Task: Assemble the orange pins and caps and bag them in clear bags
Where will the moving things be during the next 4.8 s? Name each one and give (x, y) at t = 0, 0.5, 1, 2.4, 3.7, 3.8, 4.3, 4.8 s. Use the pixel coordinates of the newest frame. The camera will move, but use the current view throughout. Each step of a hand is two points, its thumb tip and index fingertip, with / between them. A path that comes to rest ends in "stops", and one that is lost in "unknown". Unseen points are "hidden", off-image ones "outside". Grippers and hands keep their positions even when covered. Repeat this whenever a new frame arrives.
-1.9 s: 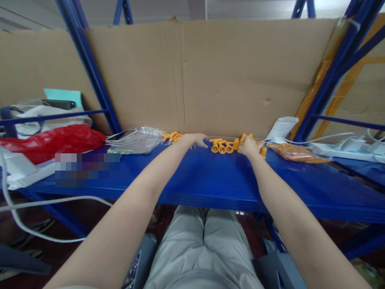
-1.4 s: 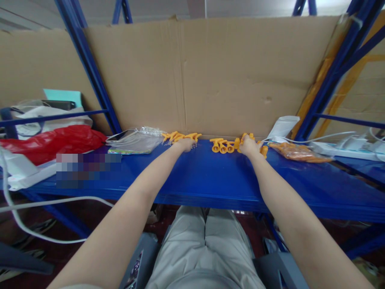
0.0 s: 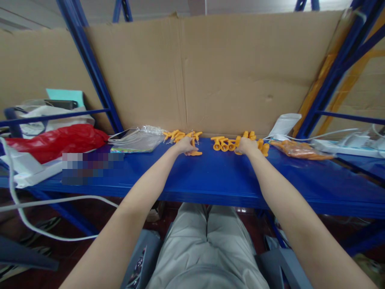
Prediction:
orange T-handled pin: (195, 153) (200, 151) (200, 146) (204, 143) stops
orange cap: (238, 151) (237, 151) (227, 143) (217, 143) stops
left hand: (198, 150)/(195, 148) (202, 153)/(199, 154) (197, 149)/(199, 147) (200, 144)/(202, 143) stops
right hand: (236, 150)/(237, 142) (234, 154)/(237, 140) (230, 145)/(223, 140) (218, 146)/(212, 136) (214, 140)/(215, 143) stops

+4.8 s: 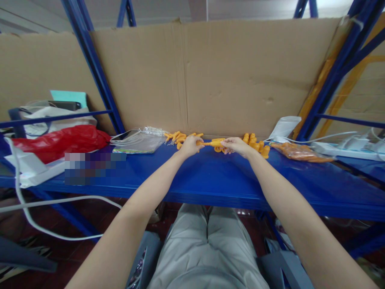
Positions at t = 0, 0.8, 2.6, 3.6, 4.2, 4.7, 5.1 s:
right hand: (217, 142)/(218, 146) (217, 139)/(220, 147) (246, 144)/(248, 139) (246, 147)/(247, 137) (242, 149)/(244, 139) (241, 145)/(245, 137) unknown

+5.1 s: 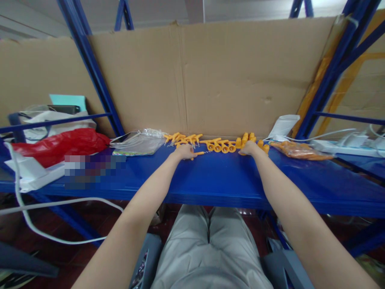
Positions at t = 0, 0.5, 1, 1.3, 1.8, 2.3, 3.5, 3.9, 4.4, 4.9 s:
orange T-handled pin: (197, 154) (198, 152) (198, 153) (199, 146) (200, 144) stops
orange cap: hidden (242, 137) (243, 138) (229, 139) (221, 141) (217, 140) stops
left hand: (196, 156)/(193, 157) (197, 155)/(195, 152) (196, 155)/(195, 154) (197, 149)/(196, 146) (199, 147)/(198, 143) (202, 146)/(201, 142) stops

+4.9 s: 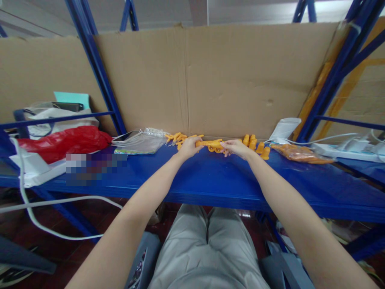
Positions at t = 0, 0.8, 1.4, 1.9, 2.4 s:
orange T-handled pin: (203, 144) (203, 143) (204, 143) (195, 139) hidden
orange cap: (218, 144) (217, 142) (219, 144) (201, 149) (207, 149)
left hand: (201, 146)/(202, 143) (202, 145)/(202, 142) (201, 145)/(203, 141) (189, 138)/(195, 137) (202, 143)/(207, 143)
right hand: (218, 143)/(218, 147) (218, 140)/(219, 144) (221, 136)/(219, 149) (229, 147)/(228, 144) (223, 146)/(225, 144)

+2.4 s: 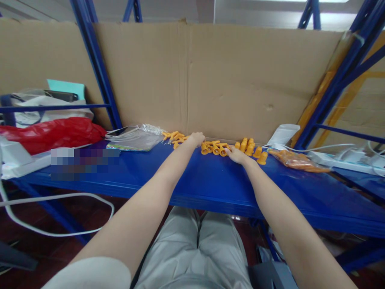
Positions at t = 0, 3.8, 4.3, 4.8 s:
assembled orange pin with cap: hidden hidden (225, 143) (216, 137)
left hand: (199, 143)/(205, 144) (195, 154)/(192, 150) unknown
right hand: (221, 148)/(222, 146) (220, 152)/(222, 148) (229, 146)/(229, 143) (221, 143)/(217, 135)

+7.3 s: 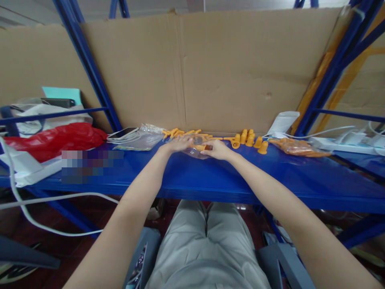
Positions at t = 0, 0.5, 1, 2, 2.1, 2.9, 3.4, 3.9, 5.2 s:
assembled orange pin with cap: (202, 148) (203, 149) (202, 151) (186, 150) (186, 150) (189, 152) (184, 153) (183, 154) (188, 157)
clear plastic bag: (192, 148) (193, 150) (194, 150) (191, 149) (191, 149) (194, 150) (194, 152) (193, 152) (196, 156)

